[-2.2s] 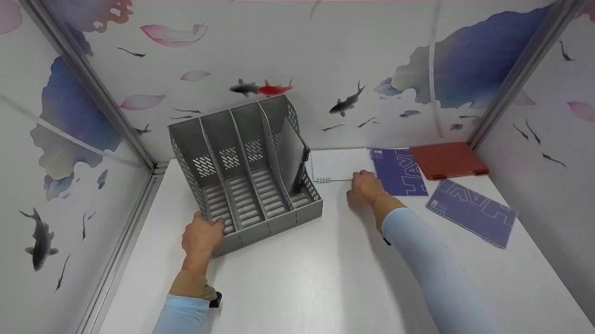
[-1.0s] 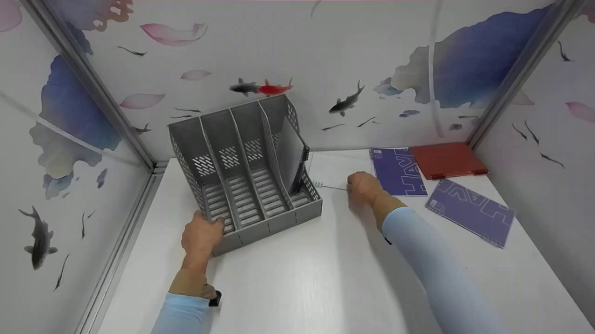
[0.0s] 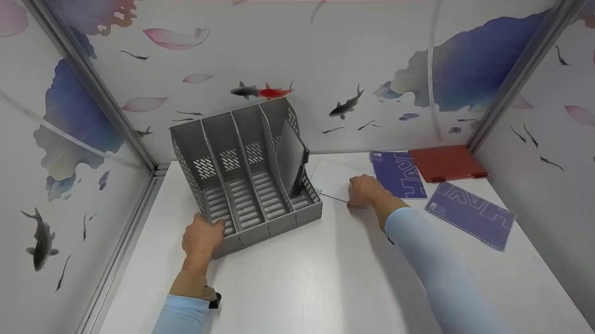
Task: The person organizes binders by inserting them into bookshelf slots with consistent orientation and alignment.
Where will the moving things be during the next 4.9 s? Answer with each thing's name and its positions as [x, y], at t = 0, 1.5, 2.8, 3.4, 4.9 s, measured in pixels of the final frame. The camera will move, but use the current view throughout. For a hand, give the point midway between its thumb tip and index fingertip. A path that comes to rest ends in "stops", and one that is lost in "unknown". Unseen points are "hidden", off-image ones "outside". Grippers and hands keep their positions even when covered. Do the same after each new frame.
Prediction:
teal lettered spiral notebook with white back: [338, 181] [340, 177] [344, 169] [342, 154] [341, 171]
right hand: [353, 194] [355, 194] [360, 182] [355, 175] [353, 179]

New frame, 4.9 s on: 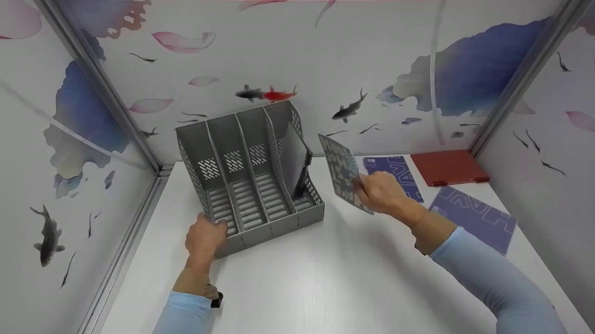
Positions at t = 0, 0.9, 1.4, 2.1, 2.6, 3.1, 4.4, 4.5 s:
teal lettered spiral notebook with white back: [343, 173] [323, 172] [300, 172] [281, 172] [281, 162] [278, 162] stops
right hand: [355, 181] [333, 178] [311, 181] [301, 190] [296, 186] [291, 187] stops

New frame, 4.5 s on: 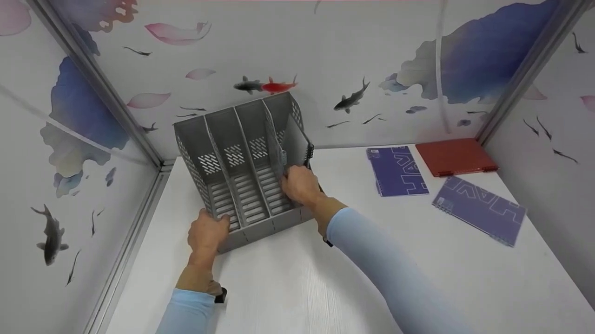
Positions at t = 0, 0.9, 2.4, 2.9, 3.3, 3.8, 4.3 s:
right hand: [289, 181] [289, 188] [338, 185] [370, 188] [407, 185] [439, 201] unknown

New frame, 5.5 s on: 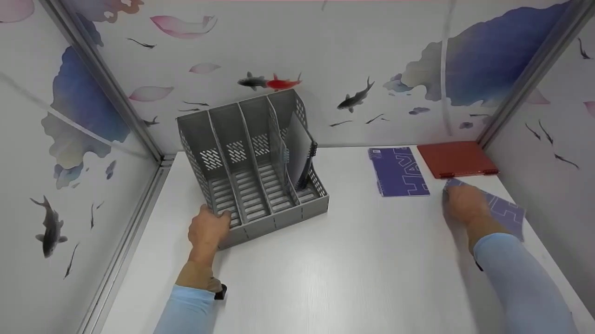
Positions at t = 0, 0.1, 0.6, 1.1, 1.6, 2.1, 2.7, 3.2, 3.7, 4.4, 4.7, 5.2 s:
pale purple spiral notebook: [489, 208] [491, 207] [507, 210] [492, 177] [476, 142] [452, 155] [415, 154] [393, 156] [372, 161] [333, 169] [318, 170] [299, 163]
right hand: [453, 199] [454, 198] [465, 192] [480, 175] [490, 158] [470, 149] [441, 153] [415, 149] [394, 155] [355, 160] [340, 165] [321, 164]

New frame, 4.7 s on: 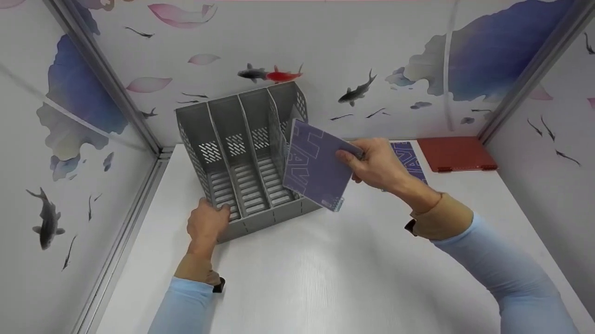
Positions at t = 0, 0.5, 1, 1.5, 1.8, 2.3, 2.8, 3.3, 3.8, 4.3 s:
pale purple spiral notebook: [320, 164] [300, 157] [286, 147] [276, 154] [278, 154] [278, 160] [281, 155] [281, 153] [277, 150] [275, 149]
right hand: [341, 159] [322, 159] [303, 149] [291, 162] [290, 165] [294, 173] [293, 170] [293, 178] [292, 170] [290, 168]

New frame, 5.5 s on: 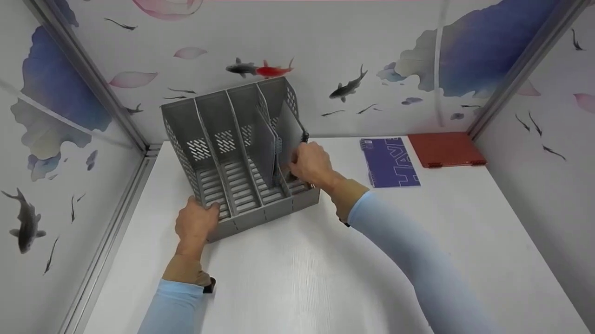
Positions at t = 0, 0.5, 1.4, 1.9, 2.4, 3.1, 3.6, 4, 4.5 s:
dark purple spiral notebook: [390, 162] [390, 162] [390, 162] [389, 159] [386, 158] [383, 161] [381, 159] [382, 154] [382, 149]
right hand: [297, 166] [323, 158] [389, 166] [377, 180] [383, 176] [388, 177] [392, 175] [400, 168] [400, 167]

